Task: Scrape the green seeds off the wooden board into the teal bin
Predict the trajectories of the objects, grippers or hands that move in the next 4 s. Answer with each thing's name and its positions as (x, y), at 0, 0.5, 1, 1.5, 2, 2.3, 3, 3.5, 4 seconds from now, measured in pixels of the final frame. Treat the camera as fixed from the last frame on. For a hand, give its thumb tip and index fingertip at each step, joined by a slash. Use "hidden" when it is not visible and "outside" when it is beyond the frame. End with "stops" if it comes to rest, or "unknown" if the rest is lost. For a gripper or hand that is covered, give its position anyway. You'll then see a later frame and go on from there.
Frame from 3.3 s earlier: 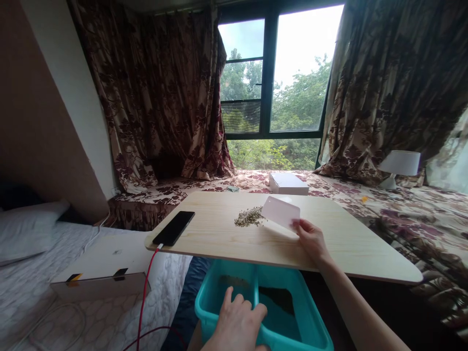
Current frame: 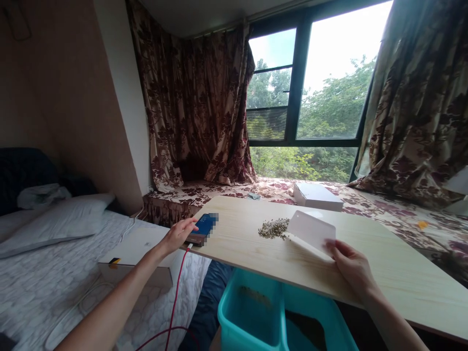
translucent white plastic lid: (312, 233) (311, 230) (311, 231) (313, 230) (312, 231) (311, 231) (314, 230) (316, 231) (322, 231)
teal two-compartment bin: (283, 319) (283, 319) (283, 319) (283, 319) (283, 319) (283, 319) (283, 319) (282, 323) (270, 325)
left hand: (197, 226)/(197, 220) (198, 207)/(197, 202) (195, 225)/(196, 219) (197, 226)/(197, 220) unknown
right hand: (327, 242)/(323, 239) (327, 243)/(323, 239) (329, 243)/(324, 240) (328, 243)/(325, 240) (328, 242)/(324, 239) (328, 242)/(324, 239) (328, 242)/(325, 238) (329, 242)/(325, 238) (340, 244)/(334, 241)

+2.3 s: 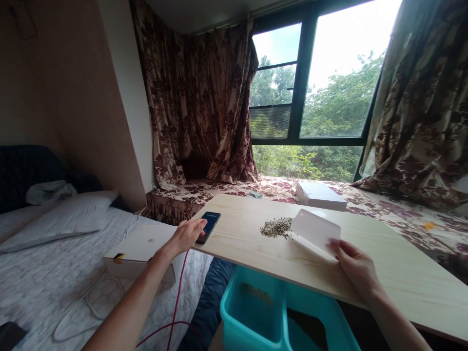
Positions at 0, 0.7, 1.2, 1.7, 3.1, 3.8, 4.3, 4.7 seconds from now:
translucent white plastic lid: (315, 230) (318, 229) (319, 231) (326, 231) (316, 233) (317, 235) stops
teal two-compartment bin: (284, 315) (284, 315) (284, 321) (273, 323) (265, 327) (264, 318) stops
left hand: (208, 225)/(207, 219) outside/(288, 312) (287, 350)/outside outside outside/(266, 347) outside/(262, 343) stops
right hand: (332, 242)/(328, 239) (332, 242)/(329, 238) (333, 242)/(329, 237) (345, 244)/(339, 241) (335, 240)/(330, 241) (337, 241)/(331, 243) (335, 241)/(329, 241) (338, 245)/(331, 243)

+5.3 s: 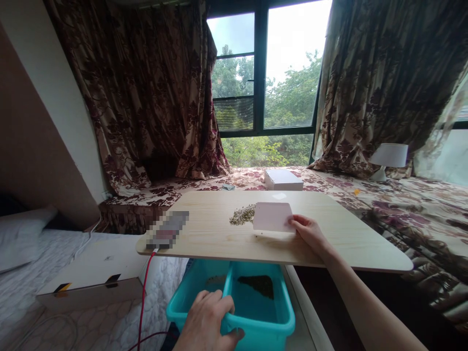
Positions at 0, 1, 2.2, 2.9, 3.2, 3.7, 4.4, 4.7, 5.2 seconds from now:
translucent white plastic lid: (273, 216) (270, 213) (269, 214) (276, 216) (272, 216) (276, 216) (267, 218) (282, 221) (268, 237)
teal two-compartment bin: (230, 299) (233, 293) (231, 301) (231, 302) (231, 302) (231, 301) (228, 299) (222, 297) (221, 298)
left hand: (232, 330)/(229, 321) (229, 317)/(231, 319) (233, 336)/(232, 325) (233, 336)/(232, 325) (234, 336)/(232, 324) (234, 335)/(231, 323) (231, 330)/(228, 320) (227, 323)/(224, 317) (224, 322)/(222, 318)
right hand: (289, 220)/(285, 220) (285, 217)/(280, 218) (284, 217)/(280, 218) (292, 218)/(287, 217) (288, 218)/(283, 217) (291, 219)/(286, 217) (281, 219)/(278, 221) (296, 226)/(292, 224) (285, 243)/(282, 241)

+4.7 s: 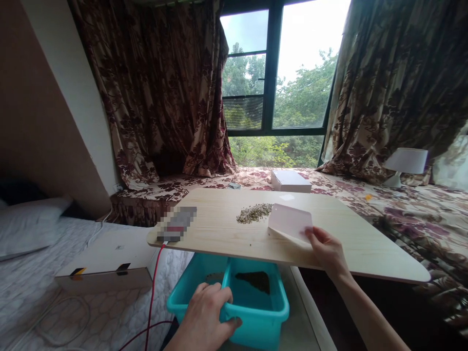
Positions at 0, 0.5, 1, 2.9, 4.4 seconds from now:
translucent white plastic lid: (290, 222) (276, 237) (285, 211) (279, 214) (277, 217)
teal two-compartment bin: (228, 292) (227, 293) (238, 298) (236, 290) (236, 294)
left hand: (233, 318)/(230, 312) (230, 317)/(228, 313) (242, 333)/(239, 323) (238, 313)/(236, 318) (235, 331)/(235, 320)
right hand: (304, 228)/(300, 225) (293, 244)/(289, 242) (299, 214)/(294, 214) (294, 218)/(290, 219) (293, 221)/(289, 220)

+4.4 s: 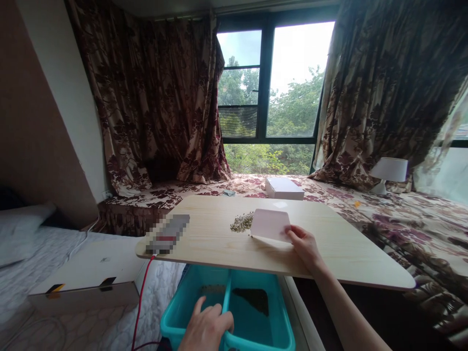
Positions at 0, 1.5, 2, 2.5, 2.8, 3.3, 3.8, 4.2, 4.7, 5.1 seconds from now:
translucent white plastic lid: (270, 225) (280, 246) (266, 225) (275, 235) (273, 220) (270, 223) stops
teal two-compartment bin: (228, 308) (221, 303) (221, 300) (223, 298) (229, 303) (228, 309) stops
left hand: (227, 350)/(227, 337) (227, 331)/(224, 322) (225, 334)/(223, 322) (226, 329)/(224, 323) (225, 329)/(228, 333) (229, 350)/(228, 336) stops
right hand: (286, 229)/(282, 229) (297, 249)/(293, 248) (280, 229)/(276, 228) (292, 240)/(290, 239) (287, 224)/(283, 224) (285, 228)/(280, 228) stops

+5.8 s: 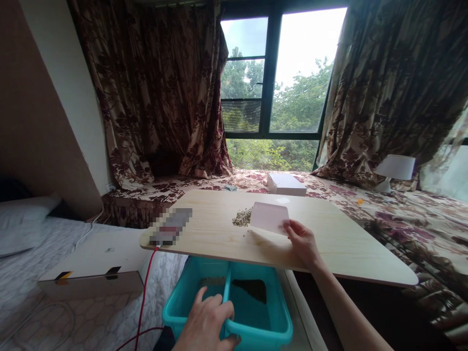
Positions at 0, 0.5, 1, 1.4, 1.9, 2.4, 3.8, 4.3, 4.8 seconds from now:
translucent white plastic lid: (269, 217) (266, 218) (264, 218) (260, 229) (251, 222) (286, 214) (263, 233) (283, 213) (276, 219)
teal two-compartment bin: (228, 299) (228, 300) (227, 299) (220, 297) (208, 295) (235, 298) (252, 300) (238, 300) (238, 300)
left hand: (229, 335)/(229, 328) (229, 335)/(229, 329) (228, 334)/(228, 326) (221, 323)/(219, 317) (214, 314)/(211, 311) (239, 335)/(235, 322) (257, 338)/(253, 318) (236, 336)/(237, 325) (235, 338)/(237, 325)
right hand: (283, 222)/(279, 222) (279, 222)/(276, 221) (279, 222)/(275, 221) (274, 237)/(271, 238) (265, 228)/(262, 230) (295, 223)/(293, 221) (281, 238)/(278, 239) (294, 219)/(291, 219) (291, 225)/(287, 225)

